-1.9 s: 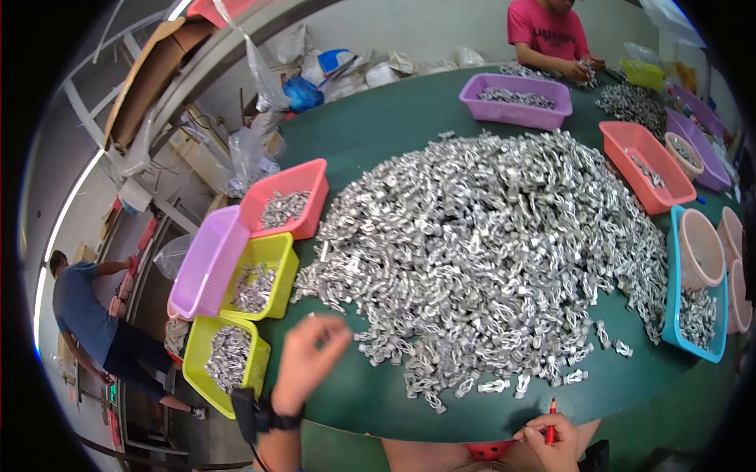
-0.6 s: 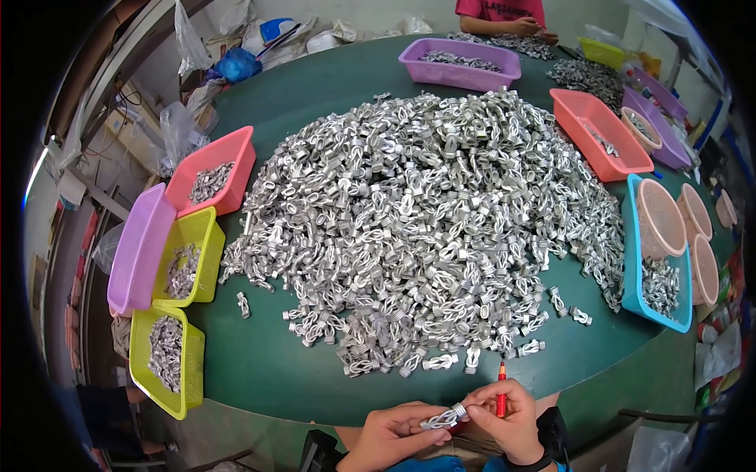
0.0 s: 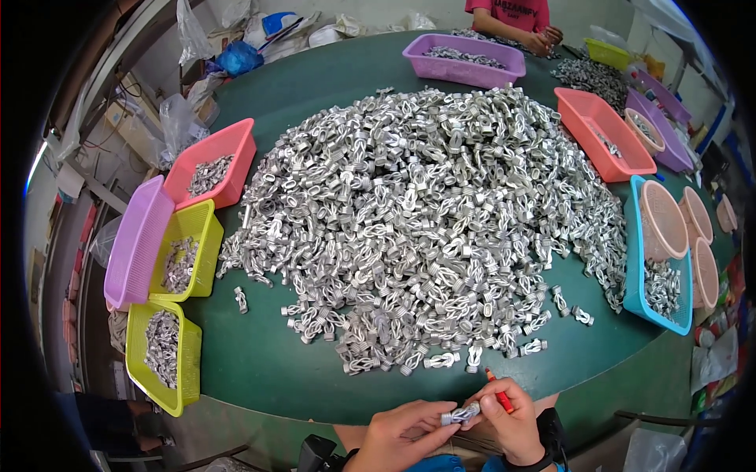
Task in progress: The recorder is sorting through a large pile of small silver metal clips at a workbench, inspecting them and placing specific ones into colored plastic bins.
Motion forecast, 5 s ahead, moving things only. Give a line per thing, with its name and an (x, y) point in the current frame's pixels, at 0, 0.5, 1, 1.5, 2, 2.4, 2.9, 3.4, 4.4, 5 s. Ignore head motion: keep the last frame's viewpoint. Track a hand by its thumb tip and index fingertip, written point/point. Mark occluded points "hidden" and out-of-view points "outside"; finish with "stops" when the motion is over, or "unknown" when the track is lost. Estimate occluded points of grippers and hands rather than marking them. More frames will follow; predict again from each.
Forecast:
red pencil-like tool: (501, 394) (509, 392) (514, 393) (514, 400) (506, 398) (464, 416) (492, 415) (686, 327) hidden (717, 281)
round pink plastic basket: (663, 222) (663, 222) (663, 222) (663, 222) (663, 222) (663, 222) (663, 222) (663, 222) (664, 221) (706, 253)
silver metal clip: (459, 414) (464, 415) (459, 410) (455, 410) (443, 400) (442, 401) (448, 403) (657, 317) hidden hidden
left hand: (453, 428)/(452, 405) (453, 426)/(453, 409) (449, 420)/(444, 400) (445, 419)/(444, 397) (440, 411)/(435, 397) (439, 412)/(435, 397) (440, 415)/(435, 400) (497, 433)/(505, 405) (539, 381)/(541, 374) (647, 314)/(655, 310)
right hand: (482, 401)/(481, 395) (481, 413)/(488, 397) (476, 423)/(494, 398) (469, 427)/(485, 405) (520, 399)/(499, 378) (446, 415)/(460, 409) (473, 411)/(478, 392) (661, 324)/(676, 307) (680, 262)/(687, 255) (712, 302)/(715, 298)

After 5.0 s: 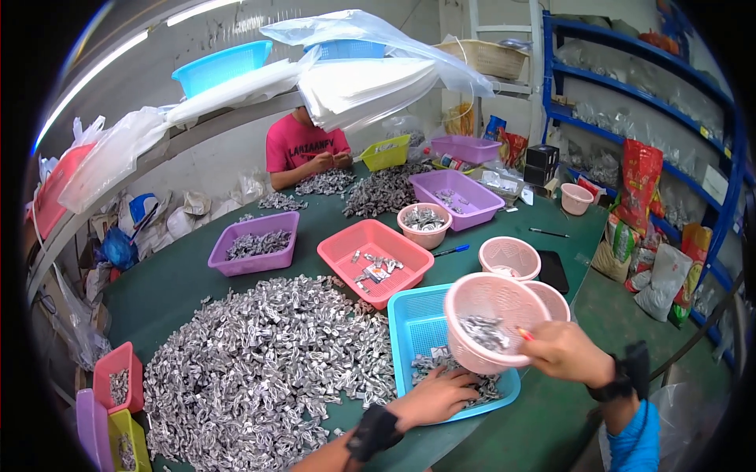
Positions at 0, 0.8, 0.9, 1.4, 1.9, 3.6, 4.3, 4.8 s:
red pencil-like tool: (526, 335) (620, 426) (610, 425) (472, 320) (497, 328) (326, 467) stops
round pink plastic basket: (496, 321) (593, 397) (580, 396) (448, 314) (453, 317) (436, 320) stops
left hand: (459, 403)/(471, 393) (445, 366)/(450, 350) (439, 355)/(440, 341) (297, 453)/(295, 443) outside outside outside outside
right hand: (532, 357)/(532, 352) (611, 442)/(603, 437) (601, 441)/(592, 439) (475, 342)/(472, 337) (489, 349)/(486, 337) outside/(315, 465) outside/(318, 469) outside/(314, 470)

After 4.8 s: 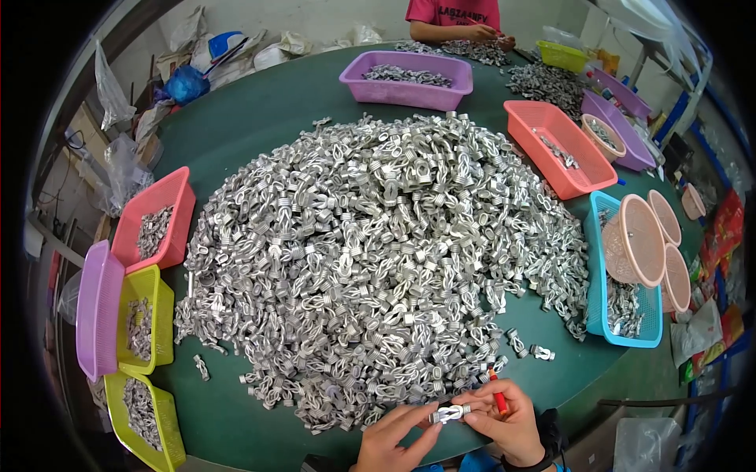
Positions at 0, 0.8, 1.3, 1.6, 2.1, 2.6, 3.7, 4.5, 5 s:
red pencil-like tool: (499, 395) (504, 392) (504, 404) (505, 403) (478, 365) (507, 387) (471, 439) (476, 433) (491, 429)
silver metal clip: (449, 413) (454, 411) (456, 417) (454, 421) (367, 431) (417, 425) hidden (412, 451) (410, 456)
silver metal clip: hidden hidden hidden hidden (445, 373) (457, 410) (434, 435) (446, 442) (451, 441)
left hand: (437, 426)/(433, 407) (444, 426)/(440, 408) (438, 421)/(436, 409) (447, 428)/(443, 409) (375, 434)/(383, 432) (450, 424)/(444, 401) (435, 450)/(432, 445) (441, 453)/(432, 437) (441, 454)/(435, 435)
right hand: (471, 414)/(478, 393) (471, 421)/(482, 394) (463, 431)/(474, 412) (466, 432)/(481, 412) (444, 381)/(451, 368) (477, 416)/(493, 394) (456, 436)/(468, 432) (457, 443)/(458, 426) (470, 444)/(479, 422)

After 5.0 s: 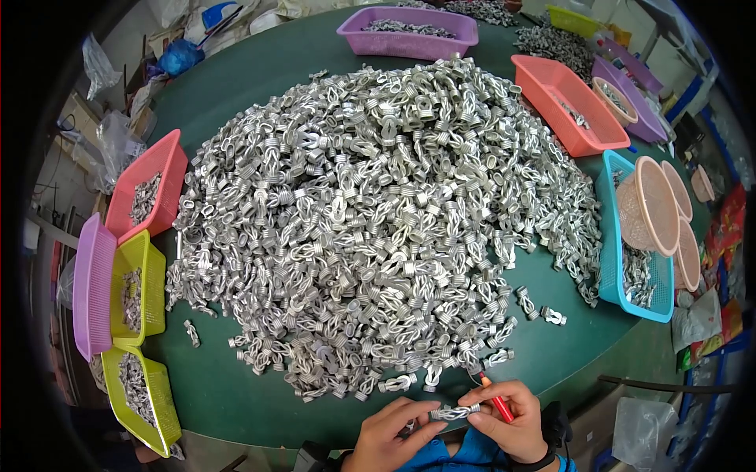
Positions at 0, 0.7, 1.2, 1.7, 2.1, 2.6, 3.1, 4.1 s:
red pencil-like tool: (497, 400) (489, 392) (669, 342) (522, 388) (497, 394) (506, 401) (466, 411) (471, 408)
silver metal clip: (408, 428) (417, 431) (402, 421) (406, 423) (409, 426) (415, 426) (416, 431) (420, 440)
silver metal clip: (432, 376) (432, 376) (432, 376) (433, 382) (448, 407) (439, 404) (437, 406) (445, 420)
left hand: (442, 426)/(436, 405) (454, 428)/(449, 412) (437, 414)/(433, 403) (428, 401)/(417, 389) (440, 423)/(431, 409) (438, 421)/(426, 413) (438, 420)/(427, 414) (457, 429)/(448, 416)
right hand: (474, 417)/(484, 392) (469, 411)/(476, 384) (655, 328)/(673, 321) (498, 383)/(496, 372) (463, 415)/(470, 389) (480, 396)/(477, 381) (446, 409)/(457, 404) (455, 413)/(449, 395)

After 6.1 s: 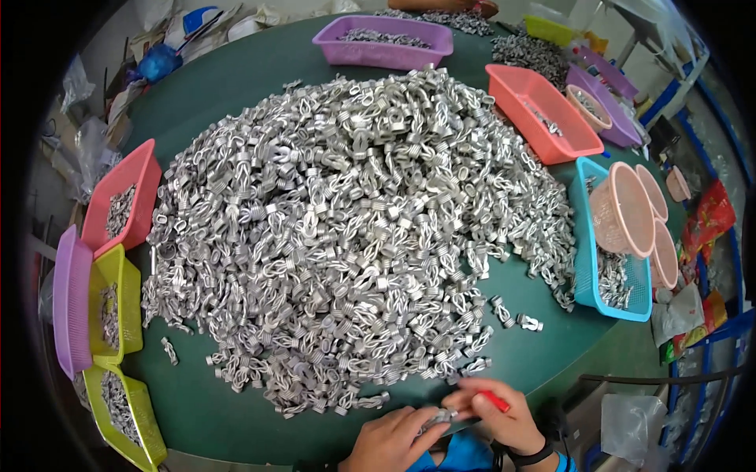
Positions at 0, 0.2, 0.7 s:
red pencil-like tool: (491, 399) (514, 402) (462, 421)
left hand: (443, 431)/(435, 409) (429, 429)/(425, 412) (425, 429)/(422, 413)
right hand: (472, 405)/(461, 384) (486, 400)/(481, 388) (441, 424)/(451, 415)

